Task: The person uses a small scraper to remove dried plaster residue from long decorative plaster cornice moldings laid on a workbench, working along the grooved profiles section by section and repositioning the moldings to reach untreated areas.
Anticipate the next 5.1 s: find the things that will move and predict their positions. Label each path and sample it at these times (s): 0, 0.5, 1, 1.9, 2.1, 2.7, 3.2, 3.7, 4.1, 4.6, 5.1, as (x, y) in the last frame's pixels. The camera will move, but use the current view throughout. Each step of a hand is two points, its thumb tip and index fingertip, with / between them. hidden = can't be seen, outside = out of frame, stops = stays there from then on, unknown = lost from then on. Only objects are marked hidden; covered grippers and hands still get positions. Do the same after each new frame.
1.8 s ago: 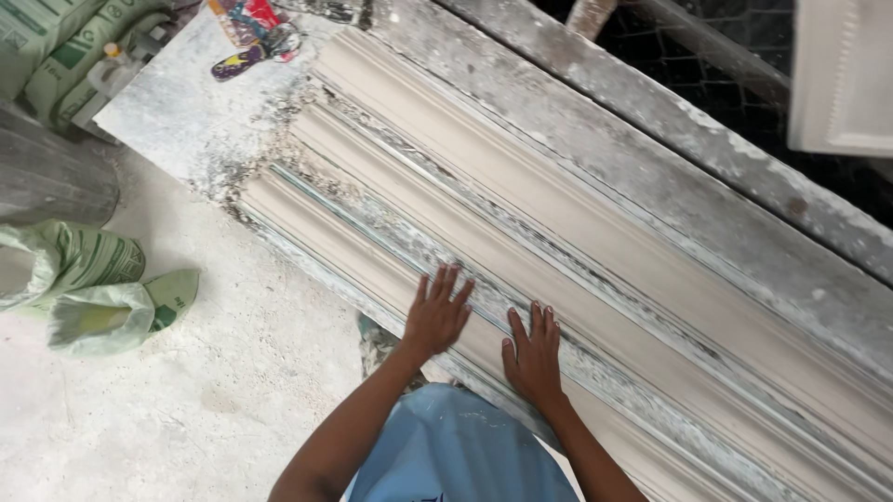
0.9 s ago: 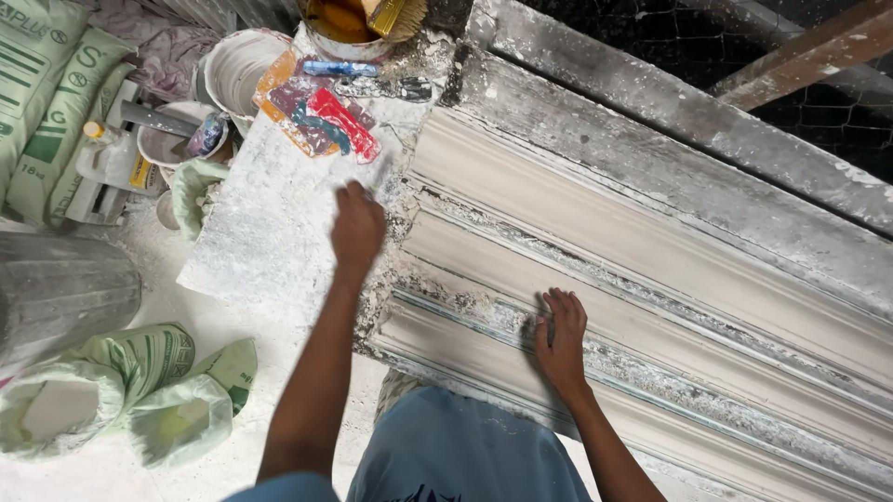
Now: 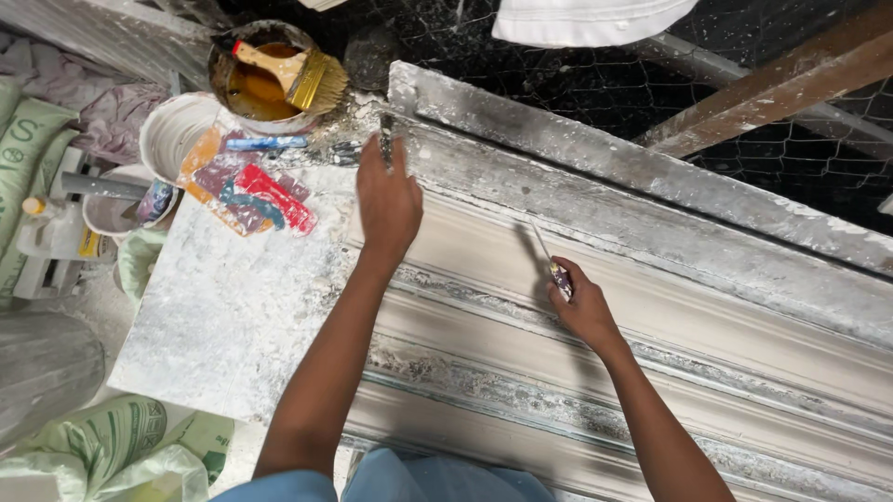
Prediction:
small scraper with purple handle: (553, 265) (547, 259) (550, 233) (421, 180) (478, 201) (452, 215) (419, 268) (482, 211) (562, 221) (606, 235) (607, 241)
left hand: (413, 181)/(395, 142) (443, 154)/(440, 128) (532, 250)/(527, 240) (401, 198)/(401, 198) (460, 215)/(456, 210) (463, 239)/(470, 241) (402, 282)/(399, 265) (453, 213)/(461, 193) (518, 208)/(528, 207) (556, 220)/(568, 220) (551, 215)/(579, 214)
right hand: (549, 287)/(555, 260) (551, 284)/(552, 258) (560, 255)/(553, 238) (437, 198)/(427, 185) (491, 219)/(479, 204) (460, 274)/(464, 227) (617, 406)/(639, 387) (639, 335)/(664, 319) (639, 343)/(663, 328) (630, 343)/(656, 328) (623, 344)/(653, 324)

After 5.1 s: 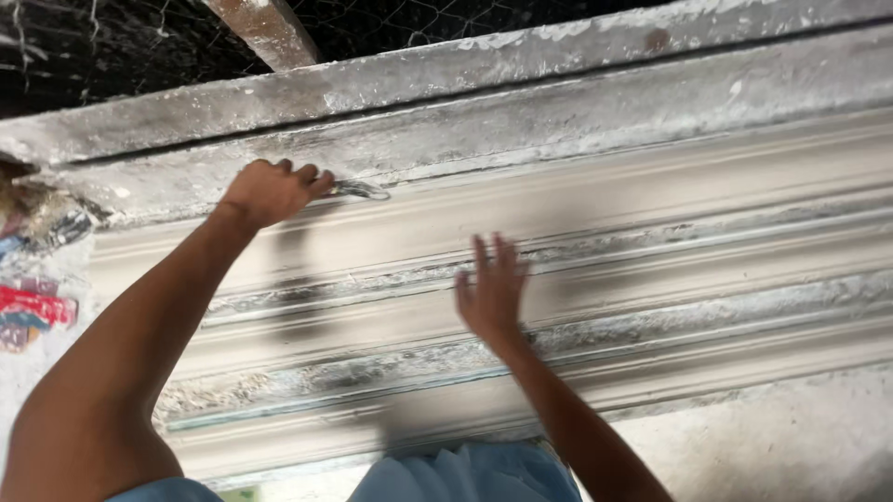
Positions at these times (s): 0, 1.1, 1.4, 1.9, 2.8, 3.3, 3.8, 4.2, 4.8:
small scraper with purple handle: (339, 187) (466, 167) (532, 158) (608, 140) (788, 112) (852, 104) (886, 106) outside outside
left hand: (309, 183)/(342, 165) (430, 163)/(451, 152) (499, 155)/(516, 143) (584, 141)/(597, 131) (763, 110)/(773, 104) (831, 104)/(847, 91) (875, 101)/(883, 90) outside outside
right hand: (467, 270)/(487, 235) (634, 231)/(667, 201) (632, 231)/(663, 204) (621, 247)/(644, 215) (843, 197)/(875, 172) outside outside outside outside

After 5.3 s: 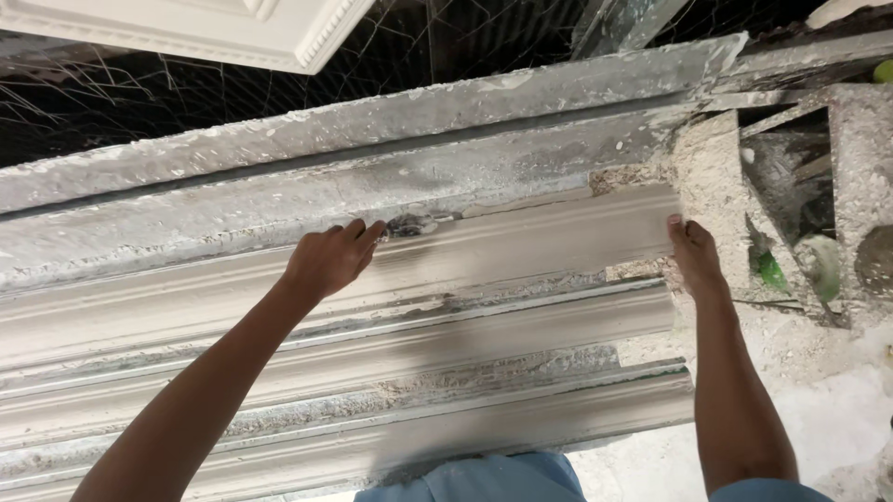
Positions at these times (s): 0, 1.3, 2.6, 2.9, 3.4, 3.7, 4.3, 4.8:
small scraper with purple handle: (391, 230) (478, 221) (464, 221) (490, 223) (560, 204) (605, 201) (622, 191) (534, 290)
long plaster cornice molding: (237, 297) (367, 286) (369, 272) (391, 276) (425, 266) (453, 275) (488, 265) (346, 296)
left hand: (375, 247)/(380, 224) (447, 226)/(477, 216) (424, 224)/(451, 214) (459, 224)/(482, 212) (525, 206)/(549, 196) (574, 208)/(588, 195) (611, 189)/(613, 185) (527, 328)/(535, 311)
right hand: (666, 205)/(668, 238) (679, 248)/(674, 263) (632, 271)/(678, 246) (632, 274)/(677, 251) (631, 273)/(675, 251) (631, 274)/(671, 254) (634, 267)/(674, 246) (567, 321)/(553, 299)

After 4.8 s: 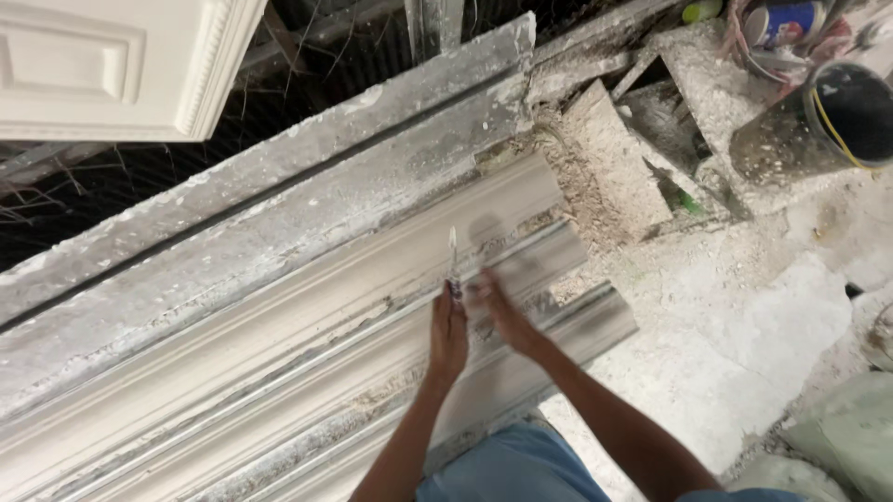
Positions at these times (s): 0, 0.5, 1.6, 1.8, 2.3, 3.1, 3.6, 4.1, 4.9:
small scraper with purple handle: (453, 272) (599, 249) (566, 209) (569, 213) (566, 189) (558, 194) (568, 170) (563, 172) outside
long plaster cornice molding: (265, 335) (265, 335) (349, 286) (349, 286) (343, 284) (349, 283) (347, 283) (259, 345) (214, 283)
left hand: (457, 306)/(462, 290) (465, 253)/(455, 232) (466, 218)/(447, 201) (467, 218)/(449, 200) (468, 219)/(449, 201) (468, 220)/(449, 202) (471, 214)/(450, 197) (479, 189)/(451, 176) outside
right hand: (488, 288)/(474, 275) (617, 274)/(606, 256) (588, 225)/(578, 216) (590, 217)/(580, 208) (578, 198)/(571, 192) (568, 196)/(554, 207) (577, 190)/(574, 199) (576, 198)/(572, 195) outside

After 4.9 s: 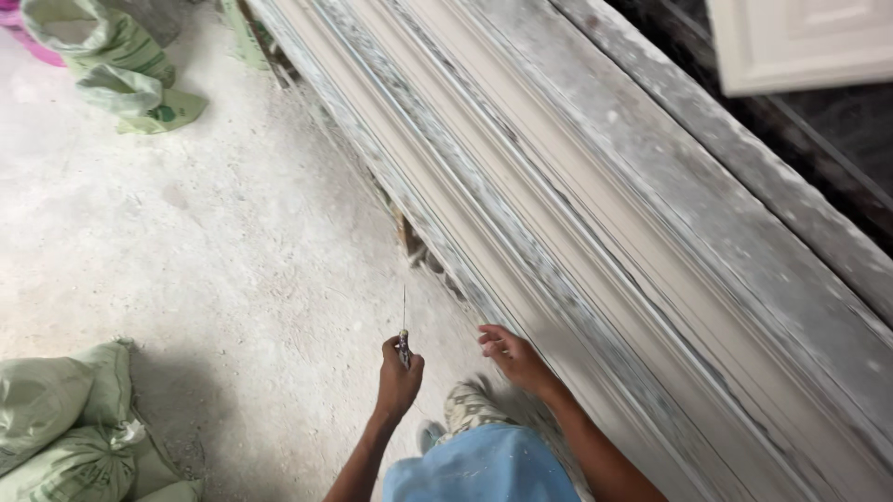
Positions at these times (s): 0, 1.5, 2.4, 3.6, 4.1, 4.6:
small scraper with purple handle: (403, 335) outside outside outside outside outside
left hand: (417, 354)/(400, 337) outside outside outside outside outside
right hand: (487, 346)/(479, 330) (433, 64)/(466, 55) (433, 65)/(466, 58) outside outside outside

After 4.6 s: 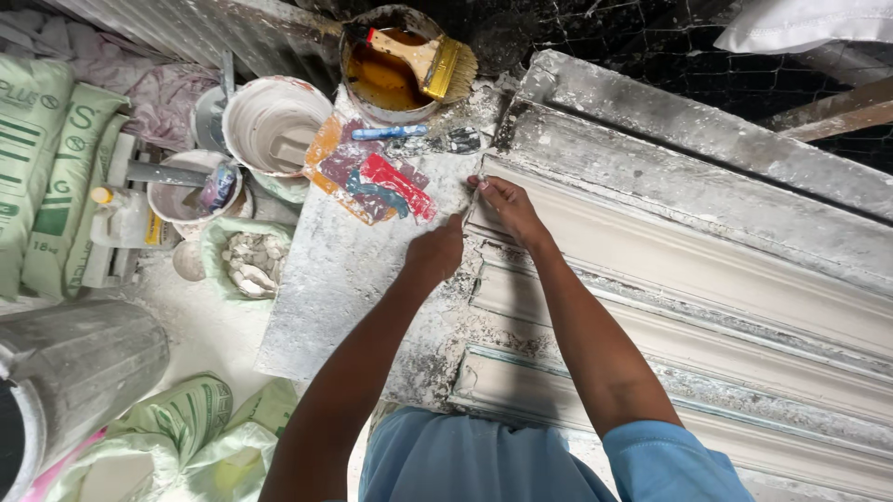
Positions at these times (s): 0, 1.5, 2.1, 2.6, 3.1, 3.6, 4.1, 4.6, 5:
small scraper with purple handle: (466, 216) (463, 224) (473, 207) (460, 221) (468, 208) (461, 215) (470, 196) (469, 186) (463, 163)
left hand: (451, 236)/(451, 228) (450, 248)/(449, 237) (467, 223)/(465, 217) (451, 236)/(450, 229) (463, 228)/(464, 228) (445, 232)/(445, 223) (467, 206)/(465, 203) (475, 212)/(467, 203) (463, 185)/(462, 180)
right hand: (477, 182)/(463, 179) (496, 175)/(488, 195) (491, 192)/(496, 195) (500, 190)/(506, 189) (488, 193)/(499, 200) (496, 199)/(502, 206) stops

